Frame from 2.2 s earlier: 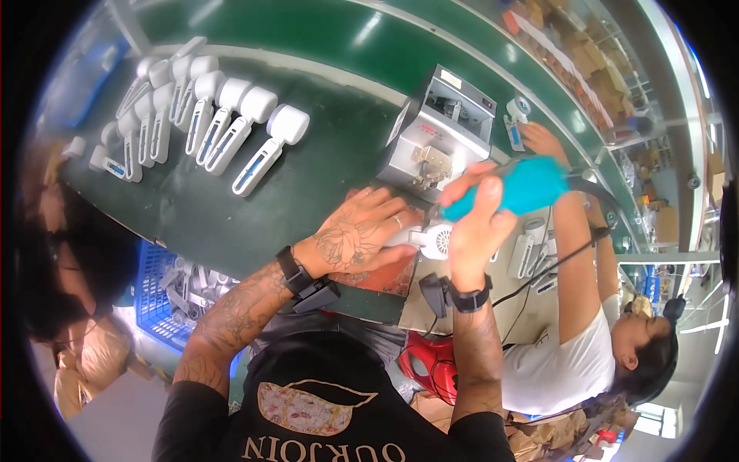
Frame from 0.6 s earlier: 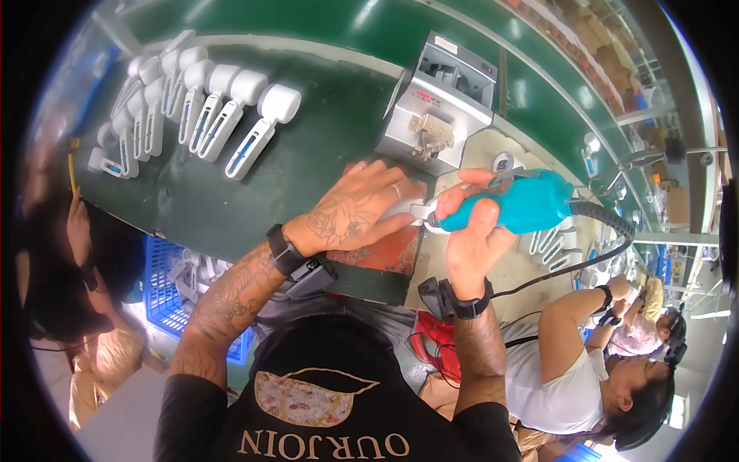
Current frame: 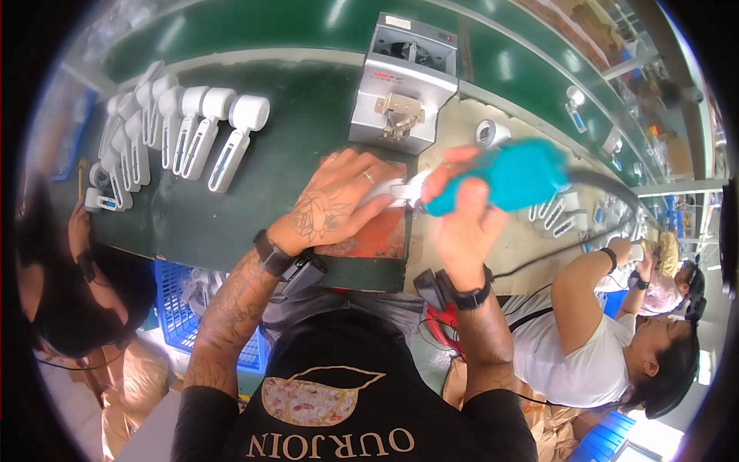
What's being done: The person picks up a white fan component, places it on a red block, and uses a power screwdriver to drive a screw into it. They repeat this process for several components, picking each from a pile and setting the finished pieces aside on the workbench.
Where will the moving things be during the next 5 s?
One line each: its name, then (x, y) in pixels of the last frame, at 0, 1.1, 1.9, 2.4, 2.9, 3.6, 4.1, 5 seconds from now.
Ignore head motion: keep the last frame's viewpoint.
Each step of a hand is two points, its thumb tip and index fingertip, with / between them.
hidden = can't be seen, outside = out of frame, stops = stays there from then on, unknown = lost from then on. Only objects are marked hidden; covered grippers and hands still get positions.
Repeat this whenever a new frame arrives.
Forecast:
teal power screwdriver: (502, 180) (486, 134) (490, 194) (541, 268) (524, 210) (512, 201) (503, 188) (516, 273)
white handheld fan: (395, 192) (279, 185) (335, 182) (414, 206) (411, 202) (411, 201) (405, 203) (230, 137)
white handheld fan: (238, 141) (238, 141) (238, 141) (238, 141) (238, 141) (238, 141) (238, 141) (213, 110)
white handheld fan: (207, 131) (207, 131) (207, 131) (207, 131) (207, 131) (207, 131) (207, 131) (183, 115)
white handheld fan: (188, 128) (188, 128) (188, 128) (188, 128) (188, 128) (188, 128) (188, 128) (163, 134)
left hand: (385, 203)/(400, 172) (292, 208)/(287, 179) (331, 213)/(313, 164) (403, 223)/(415, 180) (396, 208)/(410, 181) (397, 211)/(406, 184) (397, 213)/(403, 185) (254, 123)/(210, 91)
right hand: (475, 179)/(449, 157) (445, 263)/(446, 241) (451, 211)/(459, 169) (522, 259)/(505, 202) (491, 199)/(462, 165) (462, 187)/(447, 170) (441, 185)/(436, 175) (501, 295)/(474, 250)

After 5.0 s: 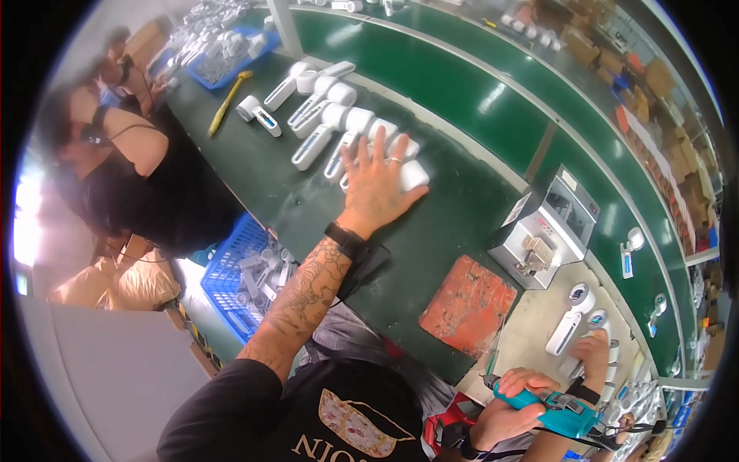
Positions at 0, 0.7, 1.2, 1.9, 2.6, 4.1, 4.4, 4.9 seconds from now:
teal power screwdriver: (547, 408) (521, 426) (538, 423) (575, 358) (573, 356) (589, 290) (584, 307) (576, 308)
white handheld fan: (398, 185) (374, 175) stops
white handheld fan: (570, 318) (580, 319) (559, 333) (500, 325) (498, 326) (504, 309) stops
white handheld fan: (396, 152) (366, 151) stops
white handheld fan: (372, 139) (342, 139) stops
white handheld fan: (348, 141) (322, 136) stops
left hand: (422, 187)/(404, 136) (572, 335)/(570, 313) (541, 337)/(547, 321) (485, 333)/(498, 315) (476, 333)/(490, 316) (491, 317)/(507, 294) stops
right hand: (542, 414)/(535, 378) (512, 436)/(520, 388) (533, 425)/(543, 383) (571, 357)/(554, 306) (564, 351)/(556, 292) (572, 265)/(558, 260) (575, 288)/(560, 279) (562, 292)/(547, 291)

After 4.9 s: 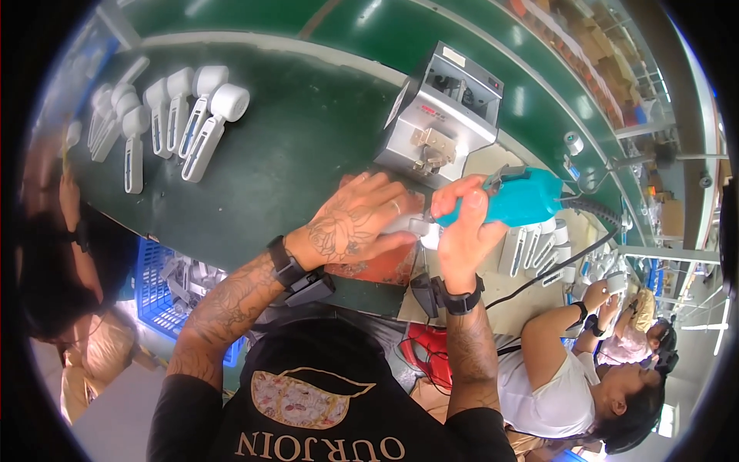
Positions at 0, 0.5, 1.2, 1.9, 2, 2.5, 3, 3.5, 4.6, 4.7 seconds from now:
teal power screwdriver: (503, 200) (510, 134) (516, 231) (503, 222) (503, 229) (509, 339) (510, 345) (527, 303) (517, 267) (517, 267)
white handheld fan: (411, 226) (405, 224) (412, 224) (406, 232) (403, 239) (236, 126) stops
white handheld fan: hidden hidden (493, 198) (493, 198) (493, 198) (493, 198) (498, 209) (423, 256) (417, 260) (417, 261)
left hand: (406, 238)/(416, 203) (399, 238)/(415, 208) (400, 233)/(413, 211) (398, 246)/(417, 222) (395, 252)/(416, 229) (358, 184)/(362, 160) (487, 220)/(491, 198) (402, 260)/(416, 239) (403, 264)/(400, 246) (404, 264)/(401, 247)
right hand: (476, 190)/(457, 192) (485, 113)/(463, 116) (494, 221)/(469, 199) (481, 221)/(461, 213) (486, 225)/(463, 215) (495, 347)/(484, 299) (490, 354)/(481, 306) (527, 322)/(487, 258) (504, 284)/(467, 213) (504, 285)/(468, 213)

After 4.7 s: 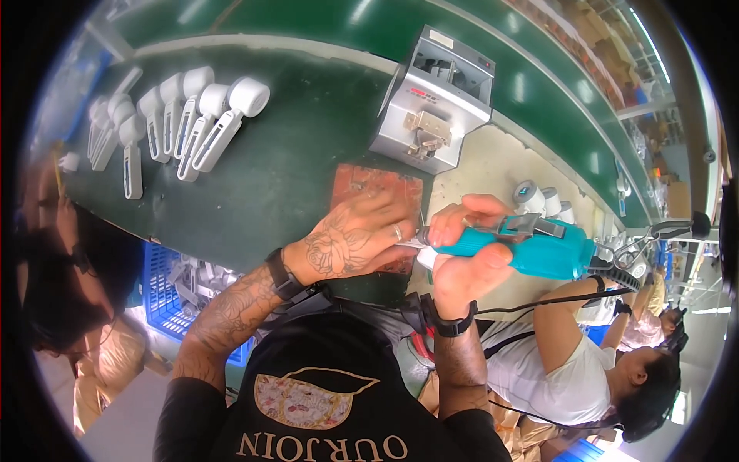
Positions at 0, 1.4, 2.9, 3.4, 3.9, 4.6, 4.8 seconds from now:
teal power screwdriver: (520, 246) (493, 112) (503, 111) (518, 197) (499, 203) (535, 337) (507, 329)
white handheld fan: (417, 246) (408, 213) (409, 214) (412, 213) (412, 214) (345, 179) (261, 112)
left hand: (405, 252)/(400, 234) (406, 233)/(415, 192) (407, 230)/(417, 190) (403, 223)/(416, 187) (403, 225)/(415, 188) (322, 200)/(322, 177) (313, 163)/(310, 137)
right hand: (506, 264)/(465, 193) (471, 104)/(450, 104) (480, 95)/(461, 93) (500, 188)/(470, 170) (472, 199)/(453, 193) (530, 359)/(497, 297) (491, 348)/(468, 294)

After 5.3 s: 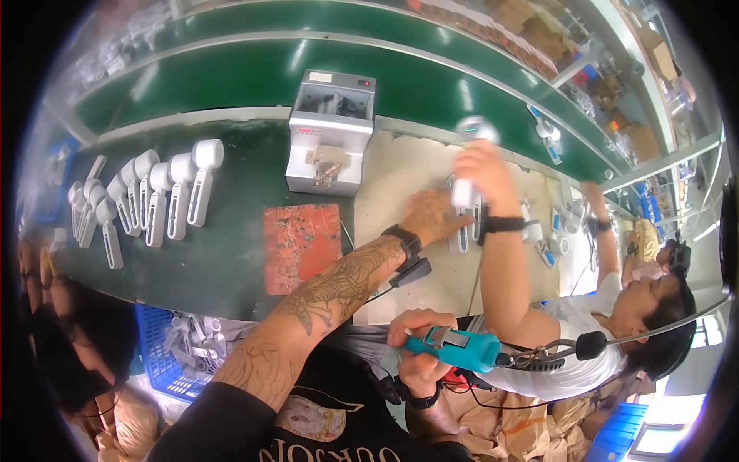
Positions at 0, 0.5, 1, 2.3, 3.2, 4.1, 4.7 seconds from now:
teal power screwdriver: (454, 346) (453, 308) (430, 197) (380, 177) (379, 137) (390, 200) (433, 296)
white handheld fan: (460, 219) (396, 238) (341, 234) (332, 236) (330, 234) (337, 234) (331, 256)
left hand: (466, 219)/(449, 202) (393, 252)/(386, 238) (327, 241)/(330, 219) (335, 249)/(329, 220) (324, 244)/(328, 217) (327, 243)/(332, 216) (317, 271)/(309, 244)
right hand: (427, 365)/(415, 315) (429, 329)/(415, 285) (403, 202)/(383, 168) (350, 178)/(348, 184) (347, 136)/(340, 145) (359, 202)/(354, 205) (457, 300)/(420, 266)

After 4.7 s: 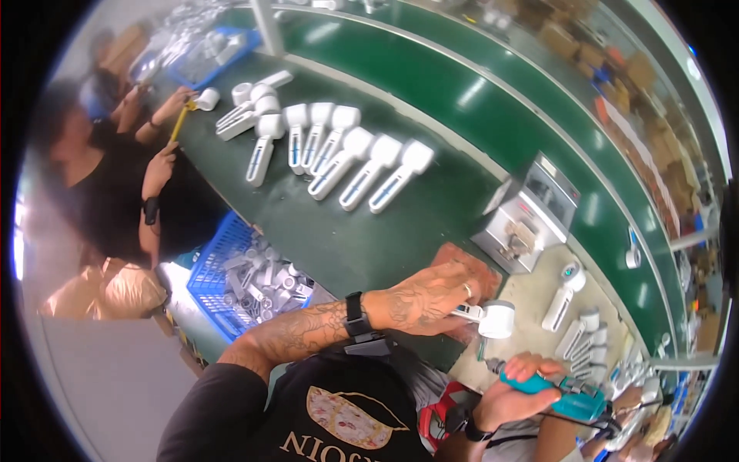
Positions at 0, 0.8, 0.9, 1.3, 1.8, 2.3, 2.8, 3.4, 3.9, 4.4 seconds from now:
teal power screwdriver: (557, 393) (534, 388) (535, 385) (542, 402) (538, 424) (560, 376) (568, 292) stops
white handheld fan: (473, 314) (244, 147) (240, 139) (252, 130) (238, 153) stops
white handheld fan: (563, 297) (563, 297) (563, 297) (563, 297) (562, 290) (486, 306) (478, 315) (468, 318) stops
white fan handle cover: hidden hidden hidden hidden hidden (469, 335) (475, 341) (499, 363) (489, 359) (495, 350)
left hand: (459, 321)/(471, 298) (245, 157)/(229, 157) (241, 152)/(225, 153) (296, 135)/(282, 121) (571, 311)/(561, 275) (486, 319)/(478, 310) (465, 314)/(484, 320) (457, 311)/(482, 317) (458, 312)/(482, 316) (471, 334)/(483, 318)
right hand: (557, 401)/(543, 364) (518, 389)/(512, 355) (513, 390)/(509, 355) (507, 406)/(510, 367) (506, 427)/(509, 391) (537, 368)/(554, 350) (462, 338)/(488, 316) (474, 359)/(517, 336) (471, 352)/(495, 331) (481, 354)/(508, 332)

